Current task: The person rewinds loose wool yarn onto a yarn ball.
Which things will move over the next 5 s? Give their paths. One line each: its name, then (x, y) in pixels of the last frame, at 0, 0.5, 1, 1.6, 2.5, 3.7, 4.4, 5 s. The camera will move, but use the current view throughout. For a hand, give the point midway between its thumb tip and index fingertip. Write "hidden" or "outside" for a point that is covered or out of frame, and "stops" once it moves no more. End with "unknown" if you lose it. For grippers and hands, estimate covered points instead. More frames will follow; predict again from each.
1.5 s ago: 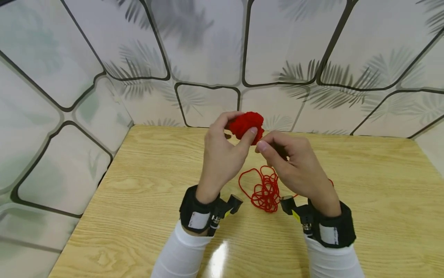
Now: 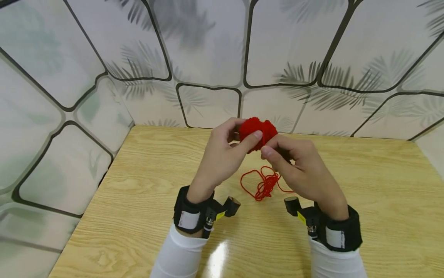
red yarn ball with loose strand: (257, 133) (252, 137) (256, 124) (262, 147) (258, 137) (269, 141) (250, 129) (248, 127)
left hand: (257, 129) (251, 130) (252, 122) (263, 147) (259, 134) (267, 138) (248, 132) (253, 122)
right hand: (264, 157) (270, 151) (257, 153) (276, 144) (269, 151) (270, 137) (269, 142) (267, 144)

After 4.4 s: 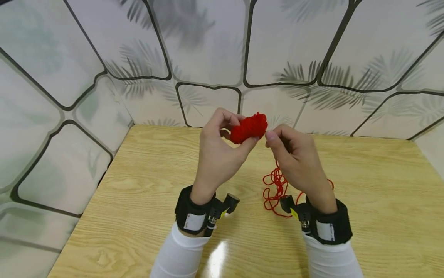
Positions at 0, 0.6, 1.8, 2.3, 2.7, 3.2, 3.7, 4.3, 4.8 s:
red yarn ball with loose strand: (250, 128) (248, 127) (245, 126) (250, 123) (250, 122) (250, 125) (249, 130) (246, 127) (255, 154)
left hand: (248, 131) (253, 121) (250, 125) (251, 121) (247, 120) (247, 117) (247, 121) (245, 119) (257, 150)
right hand: (269, 141) (267, 143) (284, 137) (258, 151) (253, 156) (251, 160) (261, 162) (259, 163) (262, 156)

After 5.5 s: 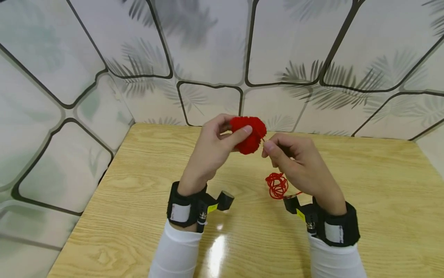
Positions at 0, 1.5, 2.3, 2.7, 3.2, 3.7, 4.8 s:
red yarn ball with loose strand: (248, 134) (237, 112) (252, 140) (261, 131) (259, 168) (237, 113) (216, 111)
left hand: (248, 127) (235, 112) (254, 137) (257, 130) (260, 156) (232, 108) (212, 106)
right hand: (265, 153) (261, 157) (274, 149) (270, 152) (274, 152) (270, 152) (309, 143)

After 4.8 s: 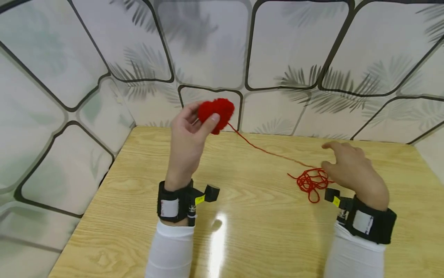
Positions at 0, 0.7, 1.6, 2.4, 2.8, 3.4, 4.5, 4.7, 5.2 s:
red yarn ball with loose strand: (216, 114) (246, 138) (243, 126) (258, 165) (256, 158) (242, 124) (242, 130) (246, 141) (249, 128)
left hand: (213, 110) (252, 135) (241, 121) (261, 162) (256, 153) (241, 119) (239, 125) (248, 134) (248, 129)
right hand: (307, 146) (263, 134) (268, 150) (272, 150) (271, 149) (271, 149) (264, 156) (270, 152) (263, 153)

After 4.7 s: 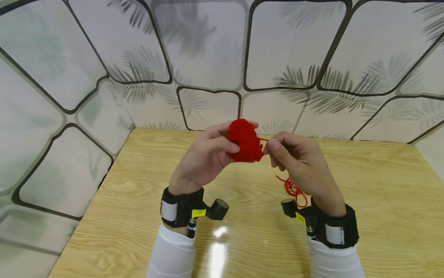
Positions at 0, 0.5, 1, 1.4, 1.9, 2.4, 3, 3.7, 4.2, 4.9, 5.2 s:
red yarn ball with loose strand: (244, 141) (246, 128) (241, 125) (245, 126) (245, 132) (252, 130) (246, 128) (246, 128) (251, 143) (242, 126) (235, 125)
left hand: (245, 134) (246, 130) (240, 122) (244, 122) (243, 124) (246, 126) (246, 126) (244, 122) (248, 136) (244, 120) (235, 122)
right hand: (268, 152) (261, 153) (262, 154) (256, 159) (261, 157) (259, 153) (262, 154) (254, 162) (262, 150) (259, 156) (262, 157)

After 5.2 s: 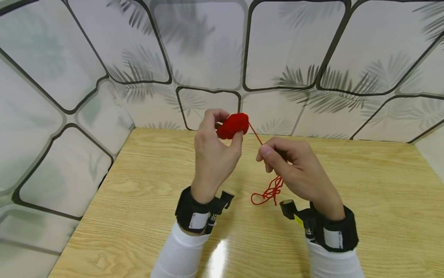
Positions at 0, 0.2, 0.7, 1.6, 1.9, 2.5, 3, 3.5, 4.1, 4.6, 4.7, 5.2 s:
red yarn ball with loose strand: (234, 125) (234, 125) (236, 120) (254, 148) (254, 148) (242, 124) (240, 125) (237, 128) (243, 127) (249, 145) (250, 145) (247, 128)
left hand: (235, 122) (235, 120) (234, 115) (253, 143) (256, 145) (245, 122) (241, 123) (240, 124) (240, 123) (246, 136) (247, 136) (244, 127)
right hand: (261, 157) (260, 161) (257, 163) (264, 155) (263, 154) (261, 156) (262, 159) (262, 160) (253, 167) (262, 156) (261, 155) (259, 158)

